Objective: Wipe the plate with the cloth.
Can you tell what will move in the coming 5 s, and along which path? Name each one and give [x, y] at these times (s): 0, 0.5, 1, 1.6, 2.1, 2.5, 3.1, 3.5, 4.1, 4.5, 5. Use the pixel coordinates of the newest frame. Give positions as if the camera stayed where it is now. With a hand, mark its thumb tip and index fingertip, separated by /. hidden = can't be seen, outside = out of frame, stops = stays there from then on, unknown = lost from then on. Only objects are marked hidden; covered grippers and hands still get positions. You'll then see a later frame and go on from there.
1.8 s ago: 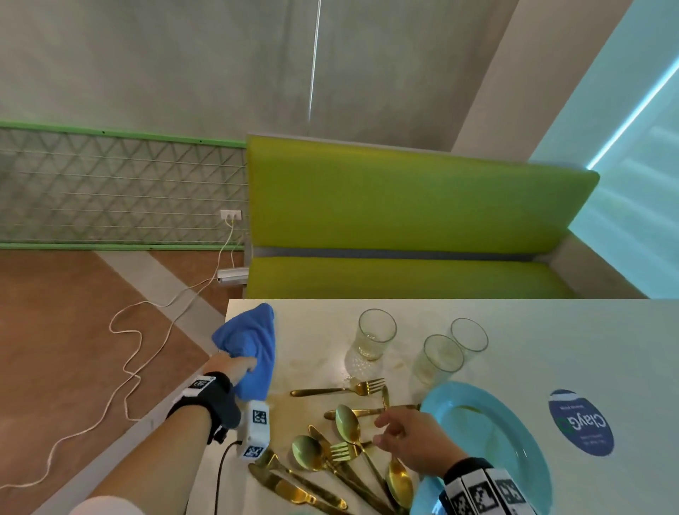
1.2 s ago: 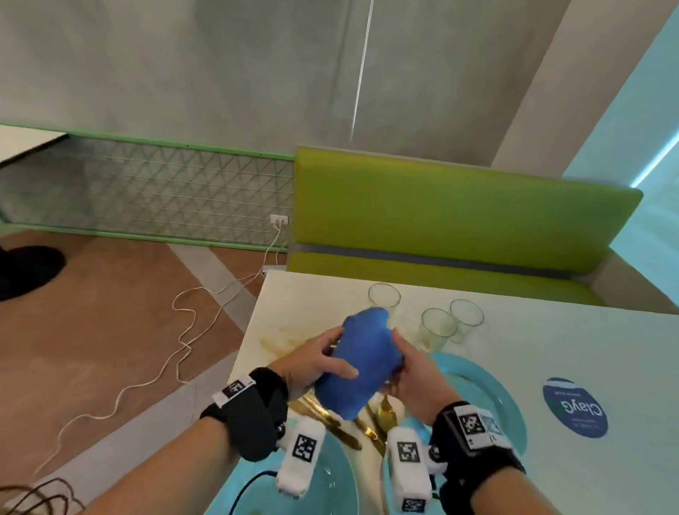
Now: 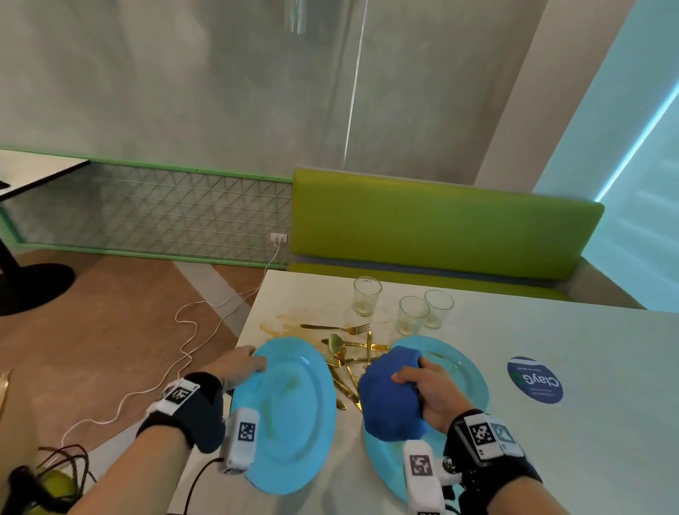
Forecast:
blue cloth: [390, 395] [421, 358] [415, 400] [388, 365] [378, 379] [341, 341] [447, 369] [411, 388] [426, 390] [476, 397] [517, 402]
light blue plate: [282, 414] [392, 385] [380, 380] [348, 349] [346, 354] [369, 358] [341, 370] [261, 443] [265, 446] [269, 460] [269, 460]
left hand: [267, 366]/[265, 366] [341, 346]/[353, 339] [323, 340]/[337, 334] [297, 304]/[314, 311] [296, 311]/[314, 317] [311, 314]/[333, 322] [286, 323]/[311, 333] [237, 373]/[233, 390] [246, 402]/[227, 396] [341, 353]/[334, 350] [406, 362]/[402, 371]
right hand: [390, 378]/[389, 357] [395, 364]/[408, 342] [417, 437]/[396, 409] [386, 375]/[367, 360] [384, 410]/[358, 391] [330, 365]/[317, 338] [444, 346]/[442, 318] [407, 365]/[399, 340] [418, 369]/[415, 345] [472, 372]/[468, 349] [510, 380]/[508, 355]

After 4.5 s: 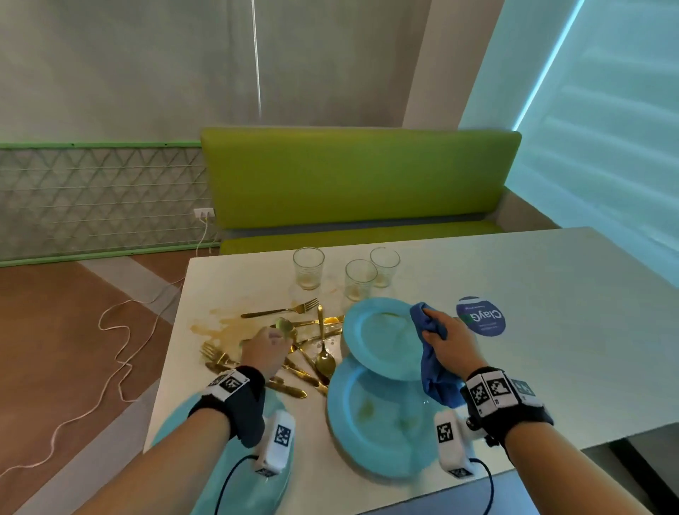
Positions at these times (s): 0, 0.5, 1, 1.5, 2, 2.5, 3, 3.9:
blue cloth: [435, 357] [473, 352] [451, 342] [377, 347] [364, 316] [311, 361] [276, 345] [302, 391]
light blue plate: [386, 338] [399, 332] [417, 321] [353, 310] [320, 313] [304, 308] [303, 318] [190, 454]
left hand: [291, 342]/[283, 339] [362, 331]/[360, 340] [372, 294]/[383, 289] [299, 272]/[320, 267] [266, 266]/[289, 264] [239, 265]/[269, 267] [236, 276]/[272, 280] [148, 386]/[171, 409]
right hand: [428, 333]/[422, 309] [465, 330]/[459, 306] [450, 322]/[452, 305] [392, 357]/[369, 338] [377, 336]/[357, 302] [328, 378]/[298, 350] [284, 365]/[260, 340] [306, 386]/[281, 370]

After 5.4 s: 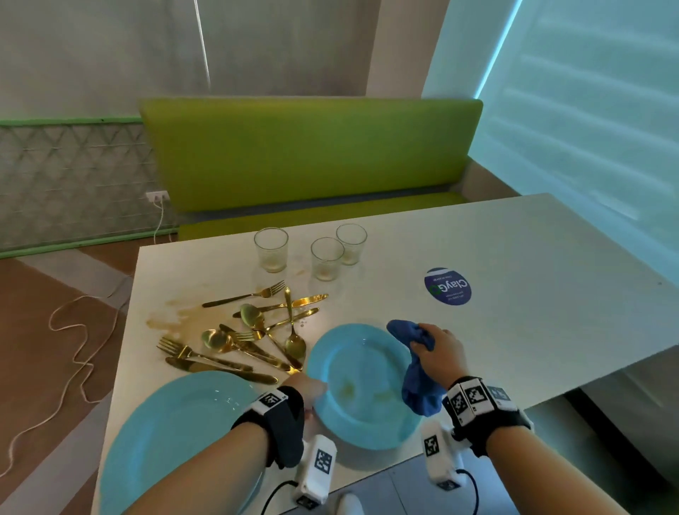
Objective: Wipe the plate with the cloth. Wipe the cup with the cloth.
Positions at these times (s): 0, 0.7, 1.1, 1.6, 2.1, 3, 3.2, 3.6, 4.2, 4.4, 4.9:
blue cloth: [416, 366] [372, 343] [298, 338] [287, 300] [322, 273] [286, 351] [279, 356] [290, 364] [344, 334] [339, 293] [320, 234]
light blue plate: [363, 385] [333, 322] [321, 318] [316, 332] [293, 332] [209, 415] [214, 432] [220, 434] [214, 419] stops
left hand: [327, 388]/[326, 393] [271, 289]/[288, 283] [249, 281]/[271, 281] [246, 295]/[266, 296] [206, 297]/[233, 291] [104, 396]/[125, 387] [117, 411]/[134, 413] [128, 441]/[118, 442] [205, 318]/[192, 307] [255, 268]/[230, 259] [286, 259]/[243, 240]
right hand: [413, 343]/[415, 327] [374, 344]/[356, 338] [309, 367]/[282, 358] [281, 321]/[269, 291] [320, 297]/[314, 263] [284, 328]/[269, 303] [275, 334]/[262, 310] [288, 344]/[286, 317] [350, 313]/[344, 320] [352, 270]/[340, 276] [330, 206]/[312, 222]

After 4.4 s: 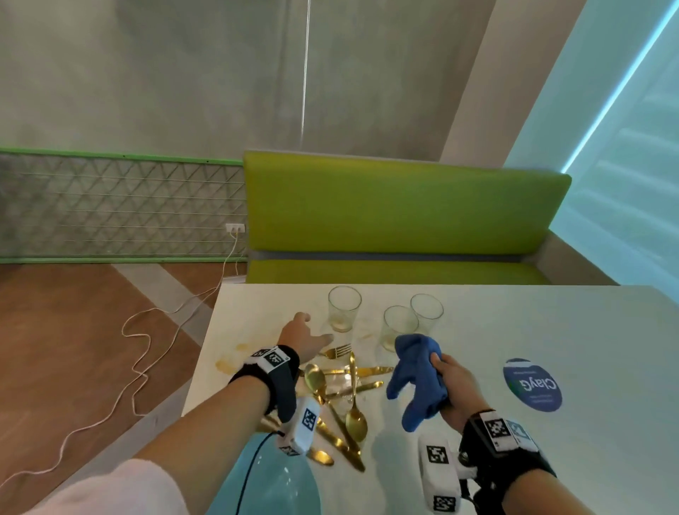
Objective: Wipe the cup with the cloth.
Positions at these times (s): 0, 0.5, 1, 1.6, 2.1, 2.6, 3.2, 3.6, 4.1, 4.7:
blue cloth: [417, 378] [402, 308] [400, 303] [388, 285] [382, 318] [388, 334] [410, 338] [384, 341] [419, 342] [440, 325]
clear drinking glass: [343, 309] [343, 309] [353, 300] [381, 287] [374, 326] [387, 340] [381, 306] [356, 284] [305, 306] [302, 297]
left hand: [332, 334]/[306, 317] [357, 322]/[316, 294] [369, 312]/[345, 287] [392, 318]/[388, 268] [376, 350]/[388, 306] [392, 368]/[400, 325] [392, 329]/[379, 283] [376, 297]/[350, 268] [320, 309]/[294, 293] [400, 347]/[371, 300]
right hand: [434, 355]/[420, 359] [416, 280]/[394, 293] [399, 298]/[396, 295] [387, 316]/[368, 297] [391, 355]/[378, 352] [402, 374]/[390, 375] [408, 337]/[389, 314] [393, 343]/[381, 338] [427, 347]/[408, 336] [449, 324]/[429, 318]

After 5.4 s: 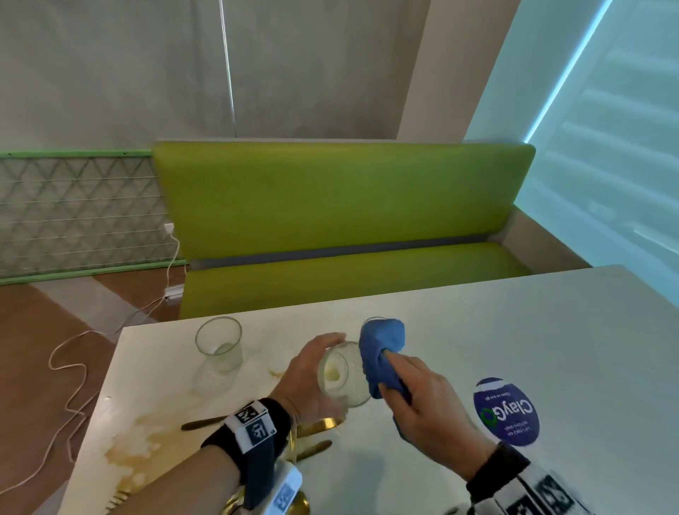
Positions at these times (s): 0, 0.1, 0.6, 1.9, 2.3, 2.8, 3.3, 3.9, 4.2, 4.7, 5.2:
blue cloth: [383, 356] [362, 354] [345, 430] [328, 461] [366, 368] [380, 384] [409, 390] [456, 412] [469, 409] [395, 367] [366, 427]
clear drinking glass: [343, 375] [337, 373] [341, 396] [315, 428] [284, 345] [270, 336] stops
clear drinking glass: [380, 338] [380, 338] [380, 338] [380, 338] [380, 338] [380, 338] [380, 338] [380, 338] [387, 341] [379, 363] [352, 396]
left hand: [353, 407]/[349, 343] [359, 408]/[361, 355] [341, 424]/[358, 365] [307, 458]/[330, 401] [309, 367]/[278, 329] [292, 344]/[255, 328] [348, 358]/[309, 366] [393, 366]/[361, 320] [394, 366]/[382, 326] [388, 393]/[394, 352] [352, 417]/[372, 364]
right hand: [383, 388]/[377, 388] [359, 441]/[336, 403] [349, 448]/[337, 432] [296, 429]/[267, 413] [380, 381]/[350, 359] [388, 392]/[362, 374] [423, 398]/[390, 377] [469, 432]/[436, 402] [482, 427]/[450, 394] [387, 407]/[358, 363] [349, 460]/[328, 437]

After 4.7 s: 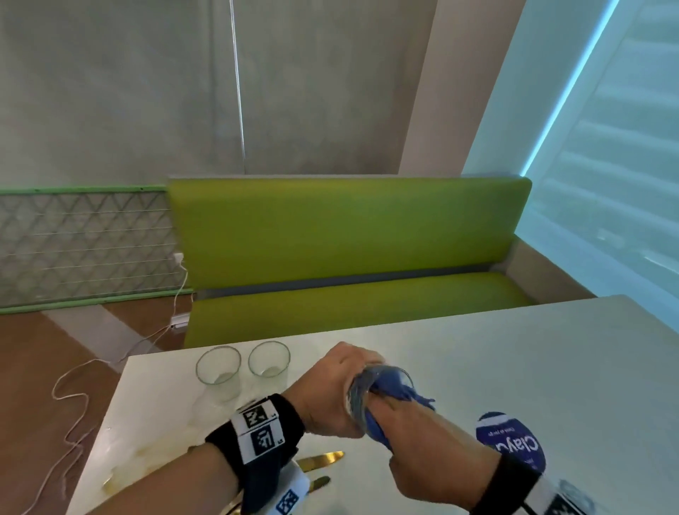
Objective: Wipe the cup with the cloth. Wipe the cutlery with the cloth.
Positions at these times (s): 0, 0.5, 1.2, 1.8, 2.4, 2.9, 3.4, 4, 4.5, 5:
blue cloth: [388, 398] [359, 461] [353, 449] [312, 410] [318, 409] [335, 423] [377, 480] outside outside [424, 493]
clear drinking glass: [373, 395] [347, 428] [347, 420] [250, 415] [143, 391] [172, 386] stops
gold spoon: [294, 506] [294, 506] [294, 506] [294, 506] [294, 506] [294, 506] [294, 506] outside [348, 458] outside
left hand: [382, 426]/[388, 383] [347, 451]/[367, 396] [341, 452]/[358, 394] [263, 461]/[270, 374] [174, 399]/[140, 379] [207, 403]/[150, 390] [265, 467]/[269, 435] [287, 510]/[291, 501] [353, 465]/[353, 468] outside
right hand: [380, 439]/[352, 395] [341, 495]/[322, 471] [357, 462]/[345, 460] [338, 422]/[291, 402] [325, 403]/[312, 393] [341, 420]/[326, 406] [376, 425]/[361, 431] outside [474, 484]/[467, 496] [422, 491]/[416, 468]

